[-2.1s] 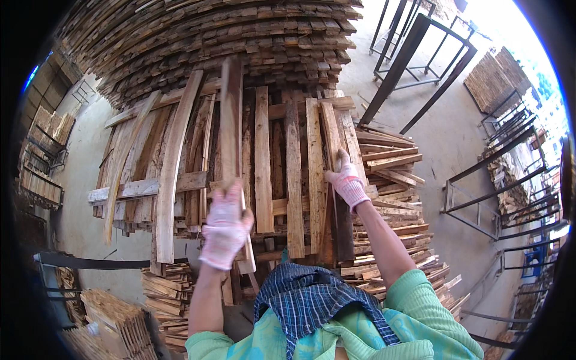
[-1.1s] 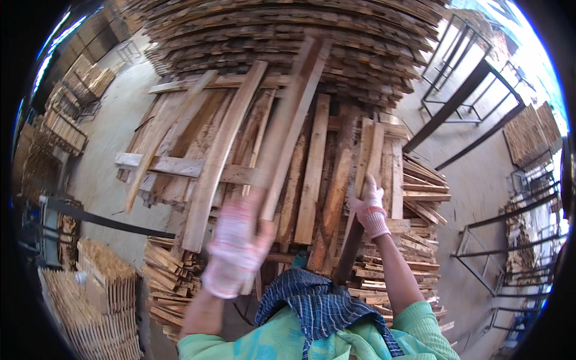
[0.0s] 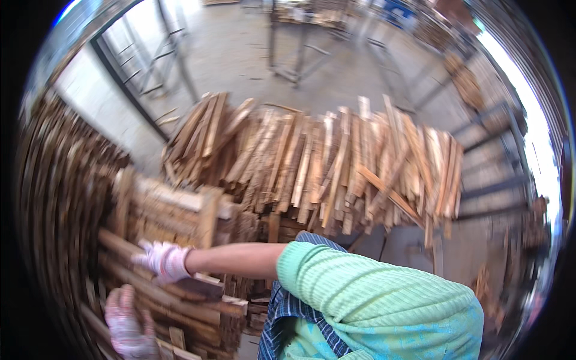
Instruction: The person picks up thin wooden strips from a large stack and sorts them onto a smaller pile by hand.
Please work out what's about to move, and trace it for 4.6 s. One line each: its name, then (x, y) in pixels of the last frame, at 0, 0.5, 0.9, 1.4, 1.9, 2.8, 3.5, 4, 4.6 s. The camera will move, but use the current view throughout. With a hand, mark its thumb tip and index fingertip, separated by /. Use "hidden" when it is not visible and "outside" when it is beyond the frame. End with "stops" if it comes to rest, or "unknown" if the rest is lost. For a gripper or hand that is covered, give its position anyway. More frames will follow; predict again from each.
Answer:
flat orange-tan wooden strip: (390, 195) (402, 196) (394, 196) (417, 160) (468, 194) (452, 193) hidden hidden hidden
speckled brown wooden strip: (387, 186) (387, 186) (386, 182) (407, 167) (433, 167) (410, 173) (393, 174) (268, 152) (144, 301)
bundle of thin wooden strips: (443, 175) (443, 175) (443, 175) (443, 175) (443, 175) (430, 183) (411, 176) (295, 147) (163, 286)
left hand: (139, 321)/(129, 289) (327, 238)/(331, 222) (379, 212)/(370, 198) (427, 175)/(416, 177) (437, 199)/(432, 180) (418, 205)/(411, 208) (414, 208)/(391, 199) (347, 209)/(293, 205) (198, 313)/(182, 311)
right hand: (156, 278)/(137, 254) (399, 216)/(400, 212) (396, 210)/(397, 202) (400, 185)/(402, 181) (460, 197)/(467, 200) (427, 195)/(429, 210) (418, 188)/(408, 187) (319, 152)/(304, 129) (180, 218)/(174, 199)

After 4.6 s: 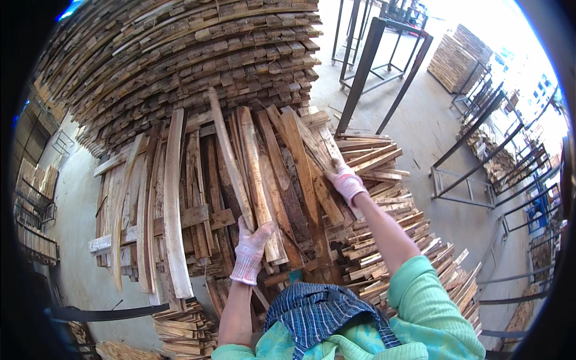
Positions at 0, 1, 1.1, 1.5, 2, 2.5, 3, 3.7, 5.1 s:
speckled brown wooden strip: (234, 171) (231, 180) (232, 180) (230, 184) (228, 184) (233, 184) (250, 202) (288, 168) hidden
bundle of thin wooden strips: (261, 184) (255, 190) (256, 190) (255, 193) (250, 189) (256, 189) (270, 191) (300, 176) hidden
flat pale wooden strips: (315, 153) (301, 179) (299, 179) (326, 157) (317, 162) (308, 170) (307, 157) hidden hidden
left hand: (272, 225)/(250, 210) (264, 228)/(256, 220) (262, 229)/(256, 221) (262, 231)/(252, 222) (261, 233)/(251, 224) (267, 224)/(266, 218) (279, 230)/(275, 227) (317, 223)/(299, 215) (296, 212)/(296, 192)
right hand: (326, 173)/(333, 160) (303, 192)/(312, 171) (303, 193)/(313, 176) (330, 172)/(334, 170) (307, 176)/(319, 150) (299, 181)/(306, 159) (259, 199)/(269, 169) (312, 171)/(317, 158) (419, 309)/(422, 309)

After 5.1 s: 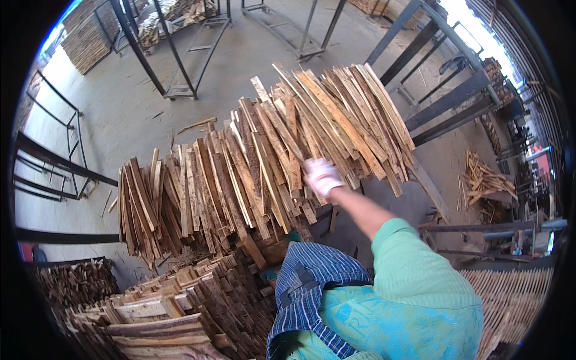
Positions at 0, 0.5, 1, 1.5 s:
wide golden wooden strip: (342, 121) (335, 115) (325, 151) (313, 143)
left hand: (206, 346)/(188, 346) (212, 278)/(190, 273) (332, 166)/(303, 159) (311, 163)/(303, 163)
right hand: (312, 173)/(312, 167) (355, 159)/(360, 135) (314, 195)/(327, 169) (382, 153)/(391, 133)

